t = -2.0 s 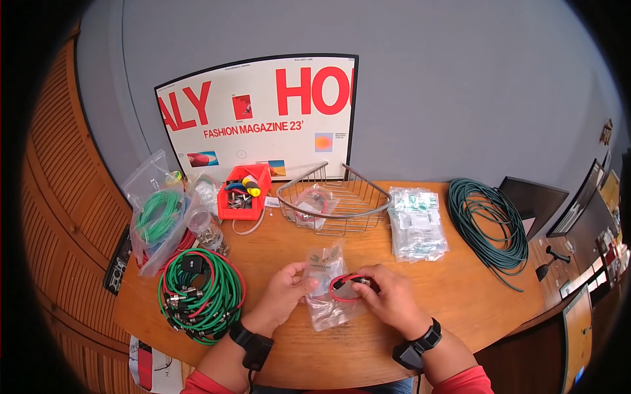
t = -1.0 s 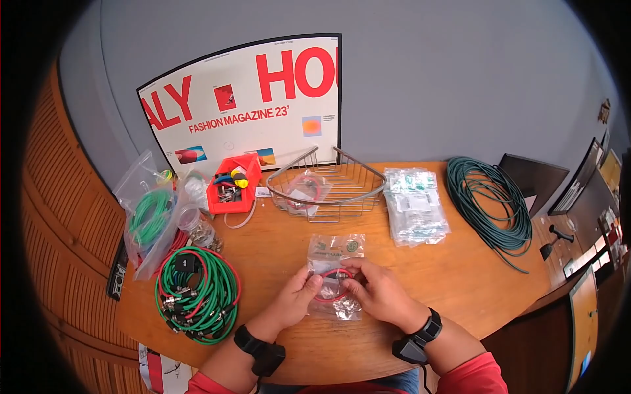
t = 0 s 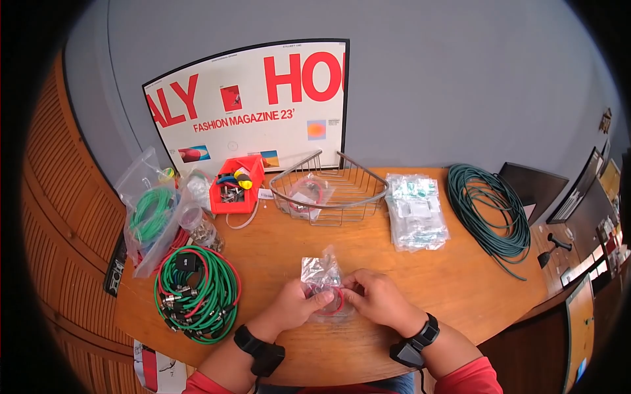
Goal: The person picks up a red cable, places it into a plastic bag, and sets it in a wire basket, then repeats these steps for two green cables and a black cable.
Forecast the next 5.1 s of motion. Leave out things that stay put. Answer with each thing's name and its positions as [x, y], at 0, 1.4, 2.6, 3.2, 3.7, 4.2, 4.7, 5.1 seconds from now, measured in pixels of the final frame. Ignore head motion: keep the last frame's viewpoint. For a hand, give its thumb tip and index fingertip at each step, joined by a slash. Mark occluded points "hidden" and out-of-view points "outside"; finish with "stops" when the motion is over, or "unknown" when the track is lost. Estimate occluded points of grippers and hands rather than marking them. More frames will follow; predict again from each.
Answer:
coiled red cable: [326, 299] [319, 289] [334, 279] [343, 277] [333, 280] [337, 272] [358, 199] [338, 179]
clear plastic bag: [325, 286] [317, 277] [329, 271] [334, 282] [326, 278] [329, 267] [360, 195] [336, 173]
left hand: [332, 293]/[336, 287] [318, 276]/[318, 265] [330, 293]/[334, 270] [332, 293]/[328, 278] [333, 299]/[331, 265] [329, 288]/[327, 269] [327, 291]/[326, 279] [326, 291]/[326, 280]
right hand: [343, 293]/[347, 286] [346, 282]/[351, 266] [352, 273]/[351, 265] [344, 286]/[336, 277] [342, 289]/[341, 279] [344, 283]/[343, 275] [363, 206]/[361, 199] [340, 175]/[345, 177]

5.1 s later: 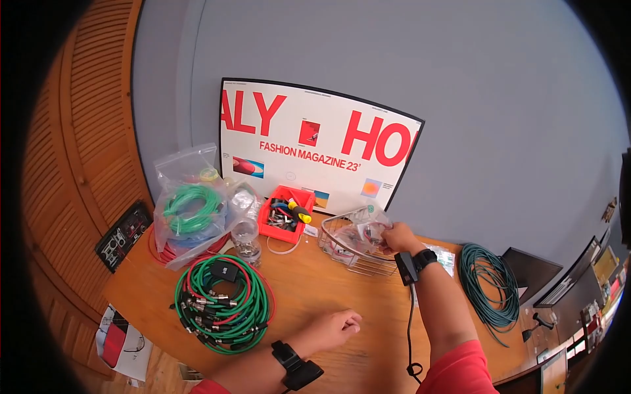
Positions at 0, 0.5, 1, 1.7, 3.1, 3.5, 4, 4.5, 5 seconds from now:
short green cable: hidden hidden hidden hidden [244, 254] [344, 276] [369, 295] [402, 278] [387, 261]
left hand: [358, 327]/[357, 319] [357, 327]/[356, 320] [356, 327]/[356, 320] [362, 328]/[362, 318] [227, 246]/[221, 254] [317, 262]/[309, 273] [339, 277]/[343, 285] [343, 295]/[346, 302] [342, 290]/[352, 286]
right hand: [381, 233]/[384, 235] [364, 246]/[367, 243] [367, 241]/[371, 242] [372, 322]/[378, 325] [373, 330]/[374, 327] [374, 329]/[375, 327] [373, 337]/[371, 319] [445, 285]/[436, 291] [414, 307]/[417, 306]

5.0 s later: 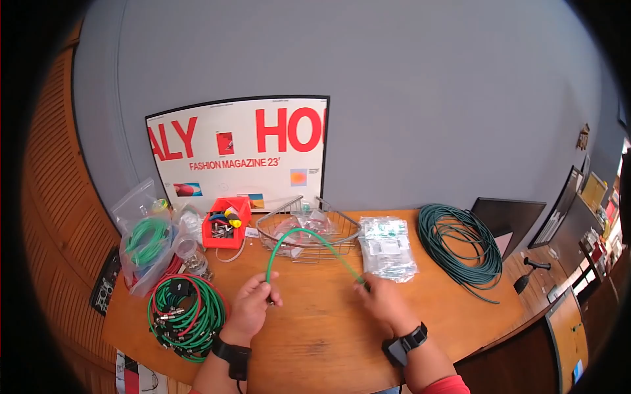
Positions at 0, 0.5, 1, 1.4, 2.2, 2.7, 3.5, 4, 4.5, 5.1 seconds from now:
short green cable: [309, 246] [311, 308] [310, 301] [315, 303] [310, 303] [309, 311] [310, 295] [317, 295] [321, 299] [319, 302]
left hand: [265, 283]/[276, 278] [293, 302]/[304, 306] [283, 291]/[302, 296] [291, 294]/[311, 302] [289, 291]/[302, 300] [292, 293]/[304, 300] [289, 290]/[301, 293] [297, 296]/[304, 299] [303, 299]/[307, 299] [306, 306]/[308, 307]
right hand: [356, 286]/[363, 285] [336, 301]/[341, 295] [334, 296]/[339, 293] [336, 291]/[331, 295] [323, 302]/[325, 294] [327, 299]/[325, 312] [321, 308]/[322, 303] [325, 302]/[327, 295] [323, 306]/[324, 300] [320, 308]/[322, 309]

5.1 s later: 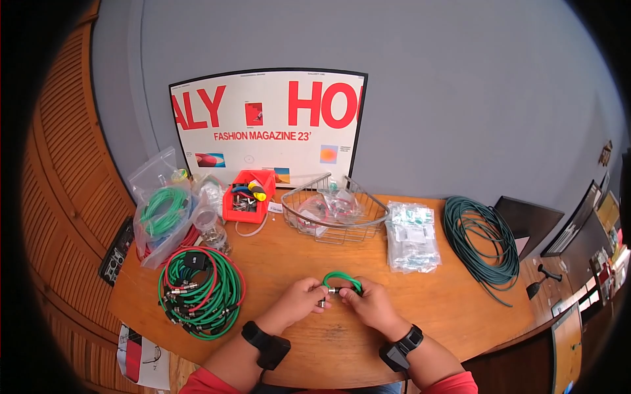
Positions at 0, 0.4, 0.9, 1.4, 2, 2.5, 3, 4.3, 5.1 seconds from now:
short green cable: [341, 286] [340, 284] [338, 289] [338, 282] [336, 285] [342, 289] [337, 283] [336, 298] [336, 298]
left hand: [327, 288]/[328, 290] [329, 287]/[331, 282] [327, 282]/[327, 286] [325, 279]/[326, 277] [327, 291]/[328, 284] [344, 307]/[340, 292] [339, 299]/[336, 284] [328, 292]/[325, 284] [328, 287]/[323, 274]
right hand: [342, 292]/[343, 293] [343, 294]/[346, 289] [334, 306]/[338, 293] [337, 298]/[343, 289] [344, 291]/[345, 281] [347, 289]/[351, 285] [341, 293]/[342, 283] [429, 258]/[443, 251] [432, 247]/[432, 244]

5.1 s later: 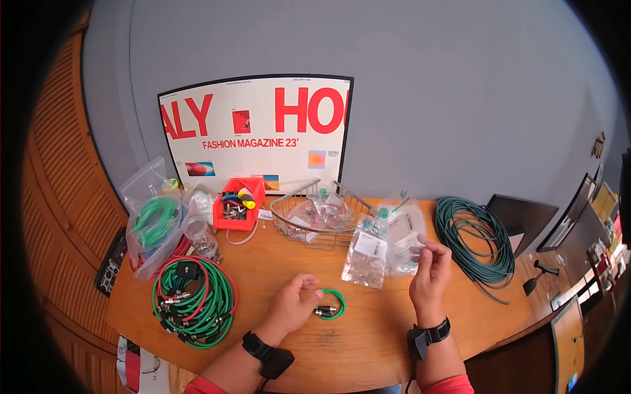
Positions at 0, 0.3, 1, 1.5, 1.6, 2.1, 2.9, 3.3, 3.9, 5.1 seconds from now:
short green cable: [328, 303] [329, 304] [329, 304] [329, 304] [329, 304] [333, 301] [340, 297] [349, 279] stops
clear plastic bag: [367, 254] [365, 254] [367, 252] [374, 246] [375, 238] [316, 279] [307, 275] [310, 273] [318, 279] [318, 291]
left hand: [319, 293]/[314, 280] [323, 296]/[318, 283] [322, 295]/[318, 287] [320, 295]/[317, 287] [322, 296]/[319, 285] [304, 282]/[298, 263] [297, 276]/[280, 251] [295, 277]/[284, 255] [302, 282]/[292, 259] [310, 288]/[305, 270]
right hand: [423, 250]/[422, 246] [435, 243]/[433, 242] [372, 277]/[385, 273] [383, 271]/[395, 252] [387, 266]/[396, 242] [321, 320]/[317, 317] [346, 290]/[354, 286] [359, 276]/[364, 273] stops

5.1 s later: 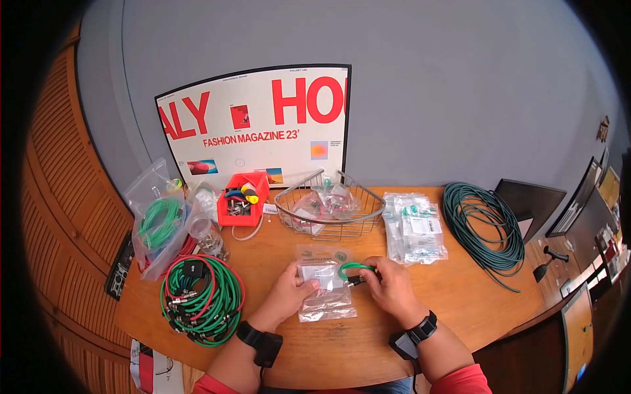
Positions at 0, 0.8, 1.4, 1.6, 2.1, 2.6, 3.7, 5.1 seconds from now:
short green cable: [357, 274] [341, 282] [327, 290] [323, 287] [331, 285] [337, 282] [322, 194] [308, 209]
clear plastic bag: [324, 284] [330, 279] [332, 286] [328, 282] [328, 280] [331, 273] [321, 189] [308, 204]
left hand: [316, 281]/[311, 263] [309, 269]/[321, 264] [327, 281]/[333, 271] [323, 277]/[329, 265] [323, 278]/[329, 269] [324, 281]/[329, 275] [329, 288]/[331, 283] [313, 274]/[313, 266]
right hand: [363, 271]/[368, 263] [354, 276]/[355, 275] [350, 284]/[347, 287] [359, 271]/[359, 261] [340, 290]/[339, 285] [351, 282]/[354, 276] [327, 201]/[331, 190] [338, 297]/[336, 295]

